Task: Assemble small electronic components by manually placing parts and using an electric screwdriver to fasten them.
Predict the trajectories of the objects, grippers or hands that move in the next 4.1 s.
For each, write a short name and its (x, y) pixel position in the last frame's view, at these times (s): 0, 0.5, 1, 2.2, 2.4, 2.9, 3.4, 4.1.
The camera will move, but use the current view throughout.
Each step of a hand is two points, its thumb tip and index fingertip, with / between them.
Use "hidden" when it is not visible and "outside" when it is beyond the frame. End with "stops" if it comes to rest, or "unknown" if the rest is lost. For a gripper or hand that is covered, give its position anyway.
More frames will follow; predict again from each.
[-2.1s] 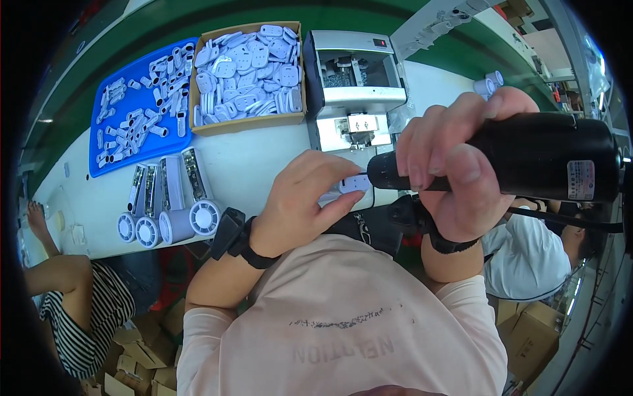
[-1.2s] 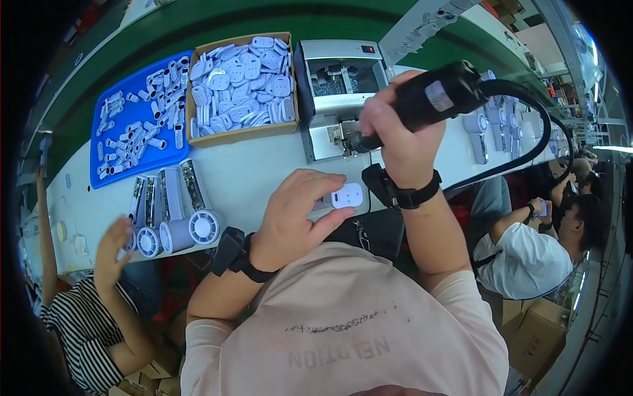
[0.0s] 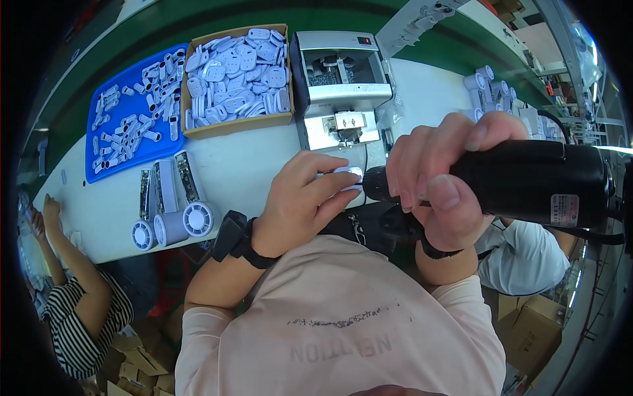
black electric screwdriver: (504, 183) (490, 181) (497, 119) (510, 164) (489, 190) (388, 158) (371, 159) (484, 140)
lavender handheld fan body: (344, 179) (338, 164) (310, 172) (128, 220) stops
lavender handheld fan body: hidden hidden hidden (471, 154) (415, 190) (332, 175) (330, 184) (318, 183)
lavender oval end cover: hidden hidden hidden hidden hidden hidden (339, 167) (331, 180)
left hand: (351, 194)/(354, 178) (345, 184)/(347, 171) (328, 184)/(331, 165) (132, 173)/(124, 152) (209, 106)/(205, 94) (239, 77)/(251, 61) (325, 189)/(338, 180) (335, 203)/(333, 186)
right hand: (434, 188)/(478, 125) (405, 179)/(453, 112) (431, 131)/(469, 84) (494, 162)/(507, 157) (454, 194)/(472, 170) (358, 189)/(368, 155) (347, 196)/(353, 149) (422, 140)/(446, 108)

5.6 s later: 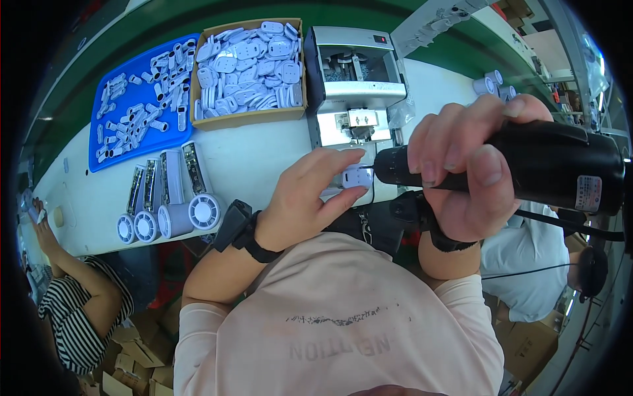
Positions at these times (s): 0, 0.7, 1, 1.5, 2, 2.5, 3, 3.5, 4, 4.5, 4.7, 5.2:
black electric screwdriver: (514, 166) (502, 194) (515, 153) (448, 133) (503, 198) (486, 198) (499, 158) (486, 154) (512, 170) (393, 163) stops
lavender handheld fan body: (344, 182) (356, 187) (350, 191) (346, 184) (352, 181) (353, 193) (92, 230) (97, 212) (104, 192) hidden hidden hidden
lavender oval end cover: (357, 177) (361, 186) (356, 189) (355, 182) (360, 178) (363, 189) hidden hidden hidden hidden hidden hidden
lavender handheld fan body: hidden hidden hidden hidden hidden (465, 119) (465, 119) (470, 131) (464, 170) (349, 174) (347, 175) (357, 171)
lavender oval end cover: hidden hidden hidden hidden hidden hidden hidden hidden hidden (266, 88) (340, 161) (366, 166)
left hand: (360, 189)/(364, 158) (363, 198)/(366, 170) (359, 207)/(358, 186) (353, 200)/(355, 175) (360, 195)/(367, 176) (360, 204)/(364, 166) (86, 184)/(78, 171) (140, 135)/(134, 120) (258, 71)/(257, 64) (264, 98)/(269, 87) (331, 164)/(342, 145) (361, 182)/(366, 162)
right hand: (484, 163)/(508, 81) (453, 193)/(498, 137) (469, 133)/(504, 92) (401, 128)/(421, 99) (462, 202)/(503, 135) (483, 204)/(508, 147) (483, 156)/(491, 150) (473, 157)/(483, 156) (488, 170)/(503, 158) (369, 190)/(373, 156) (361, 188)/(366, 151) (363, 187)/(371, 150)

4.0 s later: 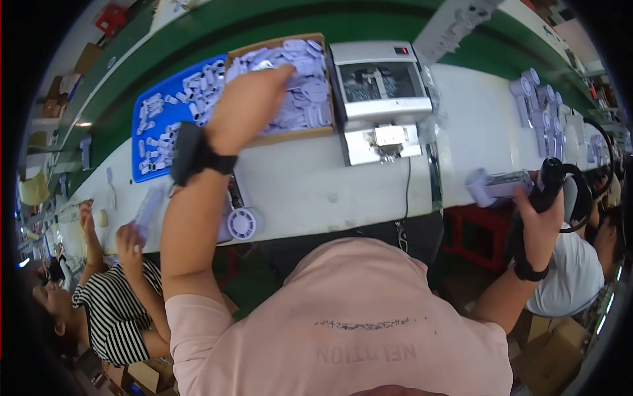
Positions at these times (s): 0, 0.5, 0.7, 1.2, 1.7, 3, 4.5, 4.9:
black electric screwdriver: (547, 184) (420, 182) (417, 176) (420, 179) (520, 175) (500, 228) (516, 256) (513, 241)
lavender handheld fan body: (497, 185) (377, 194) (375, 194) (384, 190) (363, 211) (368, 204) stops
lavender oval end cover: hidden (288, 115) (363, 185) (392, 187) (379, 209) (379, 198) stops
left hand: (284, 93)/(283, 85) (288, 125)/(292, 114) (354, 188)/(365, 169) (387, 203)/(392, 183) (376, 225)/(384, 205) (383, 210)/(384, 188) (382, 210)/(379, 202) (380, 211)/(379, 194)
right hand: (522, 184)/(538, 170) (396, 210)/(401, 176) (388, 208)/(393, 171) (390, 208)/(398, 169) (458, 169)/(485, 128) (450, 234)/(488, 132) (476, 266)/(519, 157) unknown

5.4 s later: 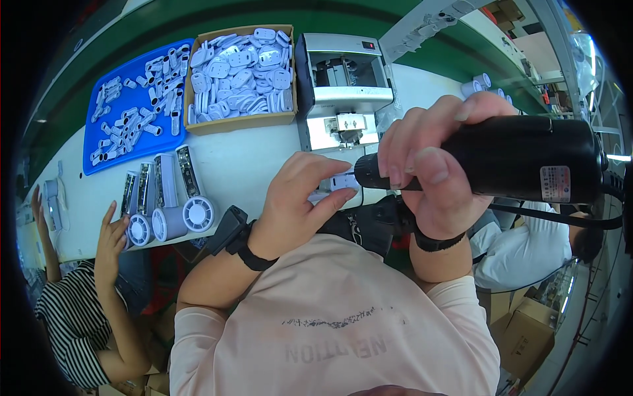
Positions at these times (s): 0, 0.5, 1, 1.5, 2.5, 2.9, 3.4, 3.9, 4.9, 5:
black electric screwdriver: (490, 160) (488, 194) (422, 106) (464, 128) (476, 190) (470, 203) (482, 164) (475, 182) (397, 203) (378, 191)
lavender handheld fan body: (332, 188) (348, 199) (312, 188) (328, 191) (340, 185) (341, 187) (300, 180) (101, 196) hidden hidden
lavender oval end cover: (344, 182) (353, 196) (323, 181) (336, 185) (342, 182) (344, 184) (296, 171) (96, 152) hidden hidden
lavender handheld fan body: hidden (439, 134) (439, 134) hidden hidden hidden hidden (454, 155) (331, 198) (322, 194)
left hand: (348, 194)/(347, 169) (353, 211)/(349, 191) (333, 198)/(321, 180) (339, 199)/(331, 179) (339, 199)/(343, 178) (344, 199)/(345, 182) (309, 195)/(301, 159) (113, 190)/(93, 158) (172, 105)/(170, 91) (168, 105)/(170, 89)
right hand: (421, 165)/(462, 102) (435, 202)/(478, 149) (370, 106)/(392, 85) (409, 111)/(434, 96) (449, 201)/(477, 127) (419, 209)/(466, 139) (455, 162)/(466, 141) (460, 178)/(469, 173) (378, 214)/(380, 181) (358, 211)/(359, 178)

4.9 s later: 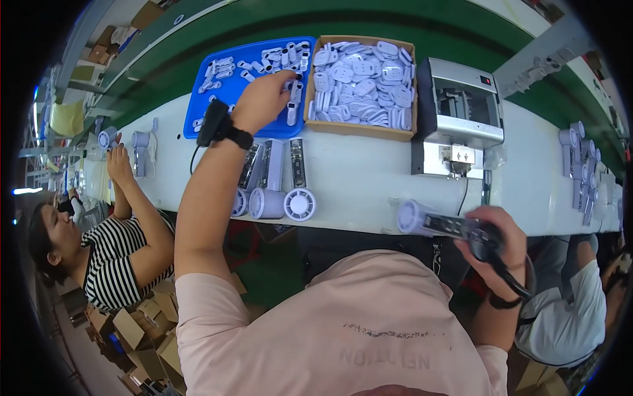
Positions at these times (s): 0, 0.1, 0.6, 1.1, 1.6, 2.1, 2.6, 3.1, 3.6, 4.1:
black electric screwdriver: (487, 243) (473, 227) (465, 210) (480, 220) (473, 218) (464, 216) (466, 203) (551, 214) (522, 153) (573, 233)
lavender handheld fan body: (430, 222) (423, 216) (419, 212) (428, 215) (421, 214) (420, 213) (424, 210) (415, 217) (431, 214) (434, 216)
small oblong lavender switch panel: hidden (290, 77) (427, 213) (303, 132) (323, 134) (339, 136) stops
left hand: (290, 94)/(289, 81) (288, 93)/(290, 78) (422, 220)/(425, 201) (313, 159)/(308, 139) (363, 160)/(366, 145) (344, 78)/(350, 69) (426, 221)/(449, 208) (423, 235)/(442, 222) (440, 227)/(453, 209) (443, 225)/(455, 198)
right hand: (467, 248)/(478, 218) (451, 240)/(461, 210) (434, 231)/(442, 200) (443, 236)/(459, 209) (437, 234)/(454, 209) (434, 232)/(449, 206) (435, 225)/(449, 189) (503, 215)/(522, 184) (468, 154)/(490, 132) (566, 239)/(593, 178)

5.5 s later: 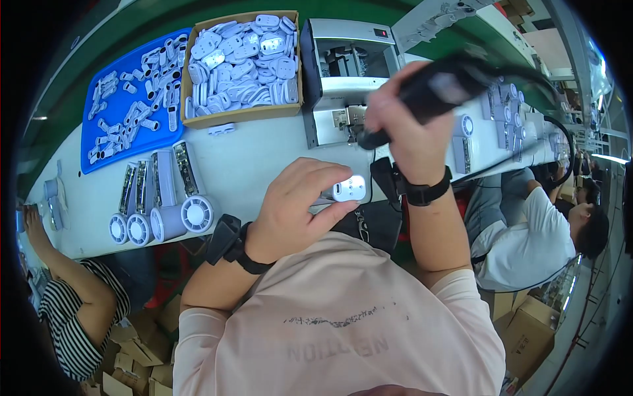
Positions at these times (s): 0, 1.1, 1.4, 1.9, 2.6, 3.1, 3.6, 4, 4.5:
black electric screwdriver: (430, 96) (499, 216) (455, 109) (523, 198) (510, 214) (519, 201) (465, 162) (504, 167) (437, 182)
lavender handheld fan body: (337, 192) (353, 188) (343, 195) (344, 191) (357, 187) (234, 163) (106, 219) hidden hidden
lavender oval end cover: (349, 188) (359, 185) (352, 193) (350, 188) (363, 185) hidden hidden hidden hidden
lavender handheld fan body: (463, 139) (463, 139) (463, 139) (463, 139) (463, 139) (463, 139) (449, 135) (462, 140) (371, 186)
left hand: (352, 204)/(350, 176) (363, 203)/(368, 181) (351, 208)/(355, 176) (349, 206)/(354, 175) (362, 201)/(367, 165) (236, 194)/(219, 153) (105, 193)/(95, 184) (116, 152)/(108, 141) (177, 115)/(178, 105)
right hand: (369, 106)/(388, 78) (458, 237)/(511, 174) (414, 104)/(443, 83) (505, 176)/(534, 135) (480, 213)/(513, 163) (503, 184)/(513, 165) (455, 170)/(466, 166) (482, 162)/(496, 156) (402, 197)/(420, 167)

